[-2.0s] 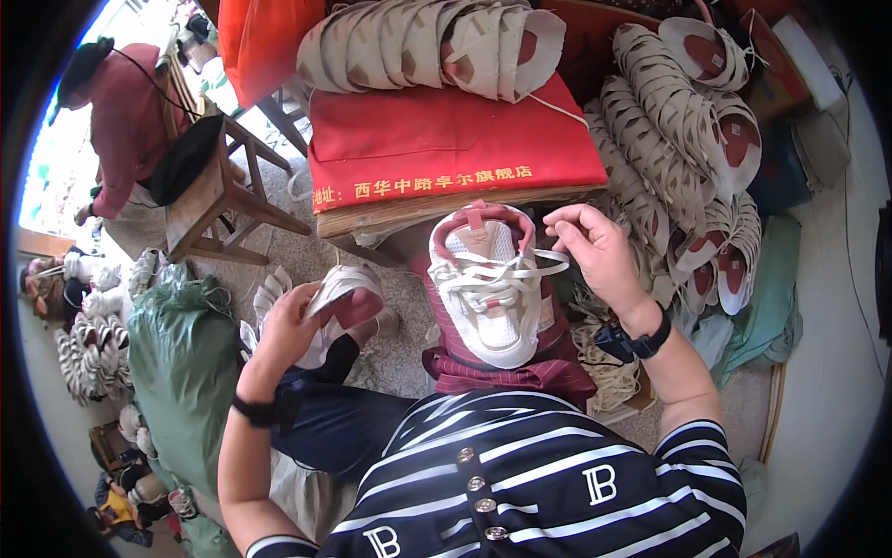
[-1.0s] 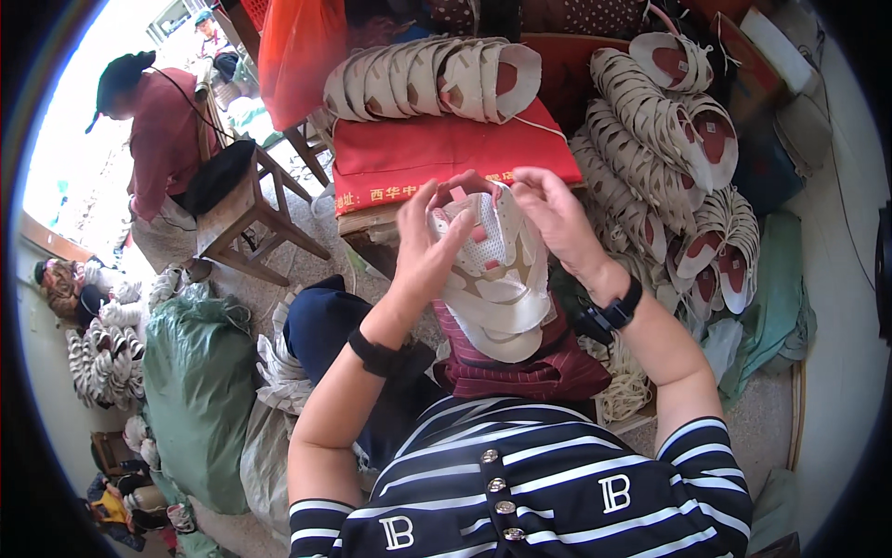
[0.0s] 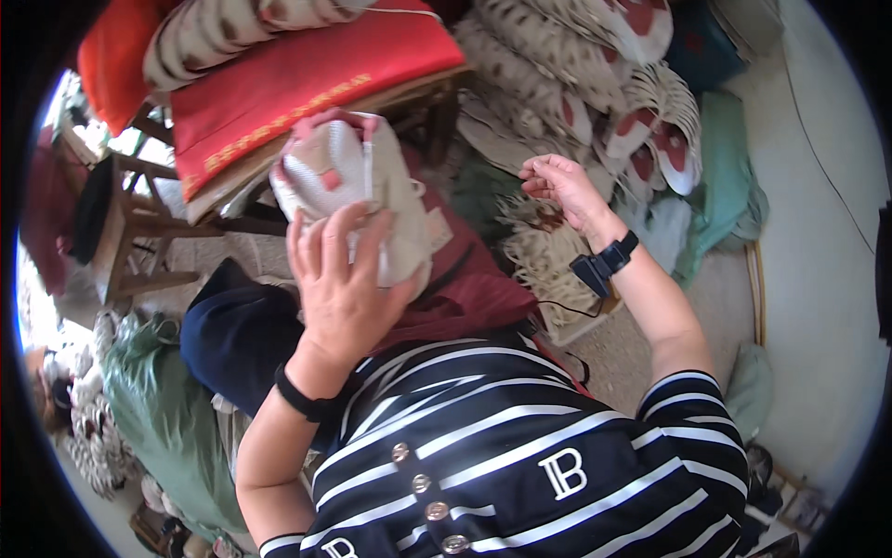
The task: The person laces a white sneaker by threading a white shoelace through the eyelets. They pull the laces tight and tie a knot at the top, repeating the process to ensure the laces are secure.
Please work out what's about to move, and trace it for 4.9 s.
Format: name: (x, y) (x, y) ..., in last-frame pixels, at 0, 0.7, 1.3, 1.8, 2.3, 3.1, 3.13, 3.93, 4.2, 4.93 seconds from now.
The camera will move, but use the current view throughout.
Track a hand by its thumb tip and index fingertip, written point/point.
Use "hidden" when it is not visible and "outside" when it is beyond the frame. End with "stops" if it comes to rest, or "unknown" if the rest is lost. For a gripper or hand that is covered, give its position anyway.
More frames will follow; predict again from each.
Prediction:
white shoelace: hidden hidden (428, 275) (416, 259) (382, 179) (362, 227) (360, 230) (377, 204) (376, 211) (371, 211)
left hand: (403, 277)/(392, 215) (372, 275)/(403, 229) (410, 334)/(397, 258) (400, 297)/(408, 238) (289, 251)/(319, 255) (344, 228)/(359, 248) (350, 229)/(364, 247) (365, 235)/(362, 213) stops
right hand: (538, 164)/(528, 168) (545, 259)/(552, 261) (458, 289)/(455, 280) (447, 246)/(430, 236) (484, 120)/(476, 116) (372, 223)/(366, 216) (374, 221)/(368, 216) (395, 200)/(390, 195) (394, 212)/(388, 206) (387, 209)/(384, 205)

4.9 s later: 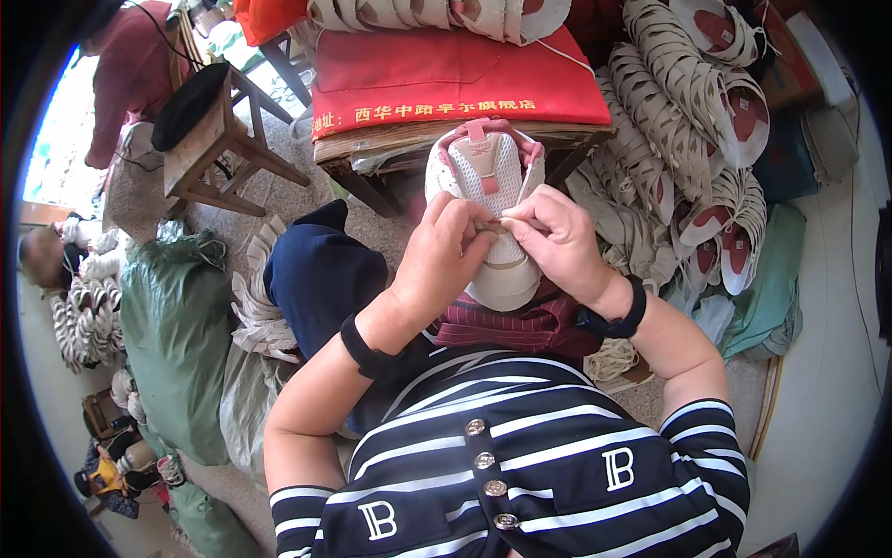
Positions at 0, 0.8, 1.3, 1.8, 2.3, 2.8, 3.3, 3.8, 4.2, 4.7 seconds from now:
white shoelace: (499, 220) (526, 224) (519, 220) (513, 222) (472, 222) (496, 218) (418, 232) (445, 235) (465, 226) (477, 226)
left hand: (489, 238)/(486, 219) (491, 241)/(485, 214) (486, 240)/(486, 219) (488, 235)/(484, 220) (447, 220)/(446, 207) (473, 235)/(482, 206) (165, 305)/(164, 292) (152, 324)/(155, 313) (359, 209)/(374, 202) (465, 232)/(464, 246)
right hand: (514, 224)/(513, 219) (508, 225)/(514, 218) (513, 225)/(517, 213) (507, 228)/(506, 215) (508, 228)/(499, 216) (509, 223)/(500, 216) (553, 235)/(547, 236) (641, 223)/(633, 214) (688, 241)/(686, 236) (543, 207)/(536, 211)

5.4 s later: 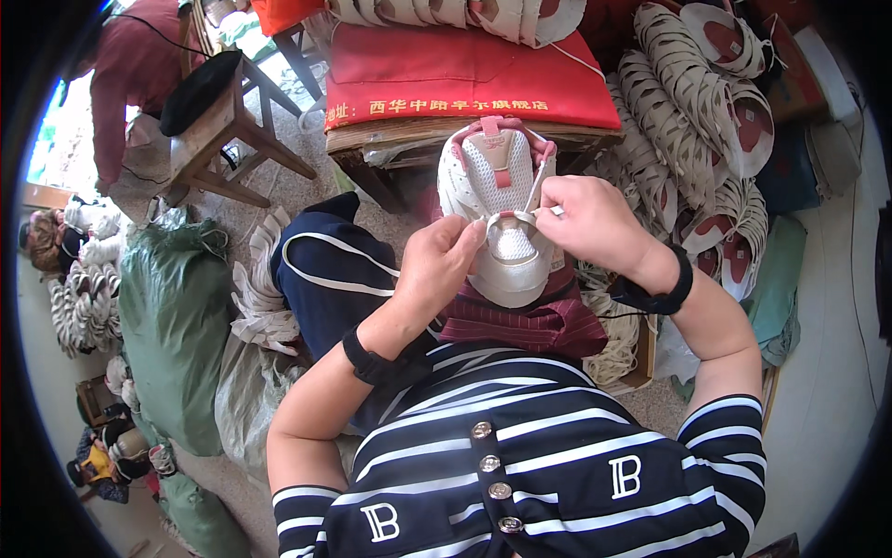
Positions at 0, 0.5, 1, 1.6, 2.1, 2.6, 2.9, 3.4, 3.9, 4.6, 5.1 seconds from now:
white and pink sneaker upper: (502, 213) (501, 210) (501, 213) (505, 212) (504, 214) (506, 223) (505, 225) (504, 224) (508, 225) (533, 246) (505, 216)
white shoelace: (493, 219) (493, 217) (496, 216) (496, 212) (499, 211) (509, 186) (505, 181) (498, 179) (503, 176) (498, 161) (464, 206)
left hand: (482, 224)/(477, 250) (484, 216)/(475, 229) (466, 224)/(479, 201) (497, 201)/(478, 196) (497, 160)/(494, 165) (505, 172)/(500, 168) (508, 183)/(488, 150) (508, 188)/(481, 146) (514, 210)/(505, 188) (520, 259)/(539, 315) (383, 136)/(416, 168)
right hand: (546, 213)/(553, 211) (527, 223)/(530, 213) (545, 220)/(528, 187) (533, 217)/(540, 194) (515, 185)/(521, 185) (515, 150)/(513, 158) (517, 183)/(505, 174) (514, 181)/(502, 174) (512, 176)/(502, 171) (553, 57)/(544, 50) (536, 227)/(544, 215)

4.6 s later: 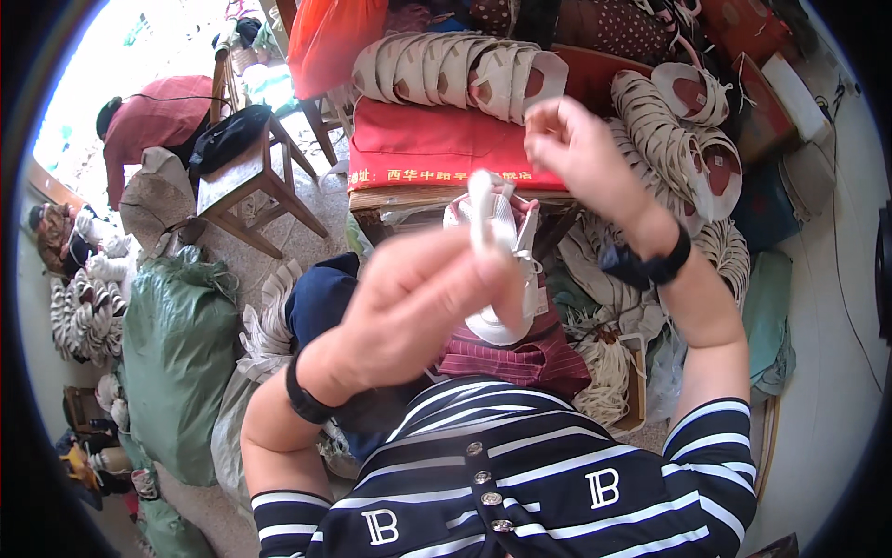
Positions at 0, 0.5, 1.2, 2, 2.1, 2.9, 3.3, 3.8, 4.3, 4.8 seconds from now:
white shoelace: (482, 216) (460, 258) (485, 269) (477, 266) (477, 265) (486, 162) (465, 189) (462, 188) (485, 177) (508, 176)
left hand: (490, 261)/(508, 307) (398, 199)/(422, 227) (456, 292)/(439, 287) (421, 264)/(433, 276) (418, 259)/(431, 274) outside/(363, 6) (443, 37)/(464, 98) (426, 22)/(447, 83) outside/(497, 46) outside
right hand: (525, 137)/(519, 131) (519, 277)/(526, 267) (541, 292)/(544, 281) (558, 247)/(561, 263) (557, 243)/(559, 257) (512, 332)/(504, 314) (478, 294)/(485, 270) (488, 291)/(493, 279) (485, 271)/(488, 260) (488, 291)/(495, 273)

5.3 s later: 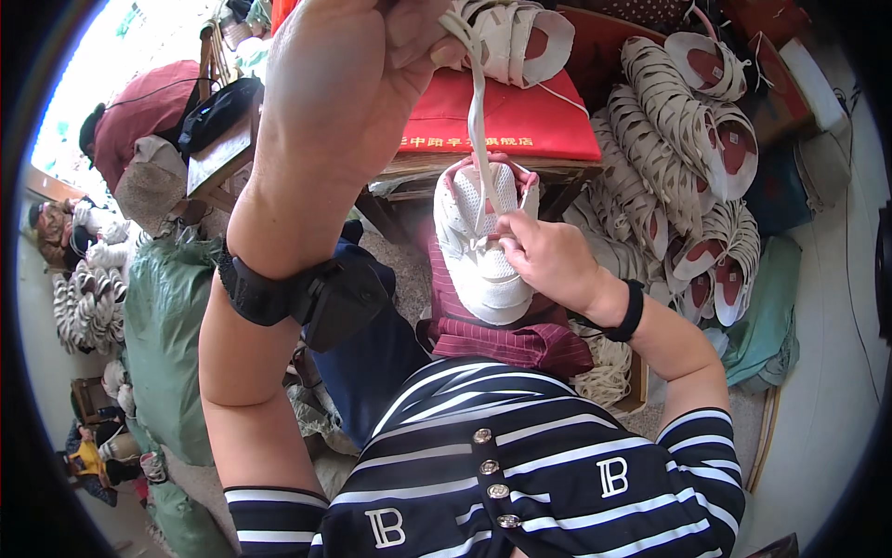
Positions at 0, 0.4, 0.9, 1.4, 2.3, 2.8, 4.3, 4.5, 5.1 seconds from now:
white shoelace: (478, 139) (474, 148) (490, 118) (428, 136) (484, 235) stops
right hand: (506, 244)/(508, 232) (515, 263)/(515, 252) (530, 202)/(521, 201) (555, 140)/(530, 136) (696, 238)/(694, 237) (528, 229)/(526, 233) (530, 230)/(524, 207) (527, 227)/(531, 212) (505, 215)/(507, 215)

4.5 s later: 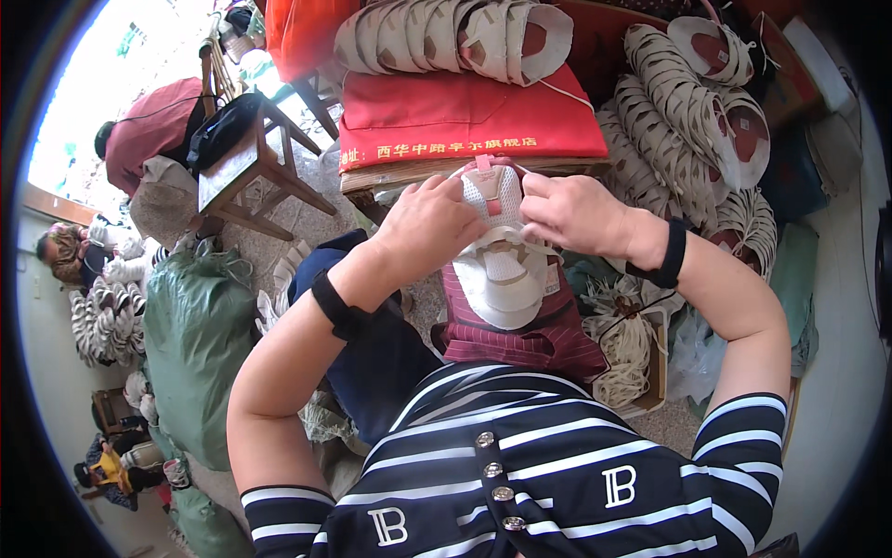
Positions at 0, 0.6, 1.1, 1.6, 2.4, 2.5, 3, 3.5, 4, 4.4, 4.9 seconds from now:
white shoelace: (498, 237) (496, 239) (482, 241) (469, 230) (616, 93) (567, 47) (496, 216) (495, 226) (493, 228) (490, 234) (498, 237)
left hand: (474, 234)/(466, 228) (480, 221)/(480, 218) (482, 218)/(476, 221) (471, 146)/(484, 151) (587, 234)/(608, 226) (533, 183)/(567, 188) (250, 176)/(246, 182) (226, 191)/(229, 186) (168, 236)/(172, 230) (340, 189)/(355, 185) (457, 237)/(466, 255)
right hand: (532, 230)/(535, 215) (509, 219)/(511, 219) (497, 169)/(495, 188) (513, 189)/(495, 179) unknown

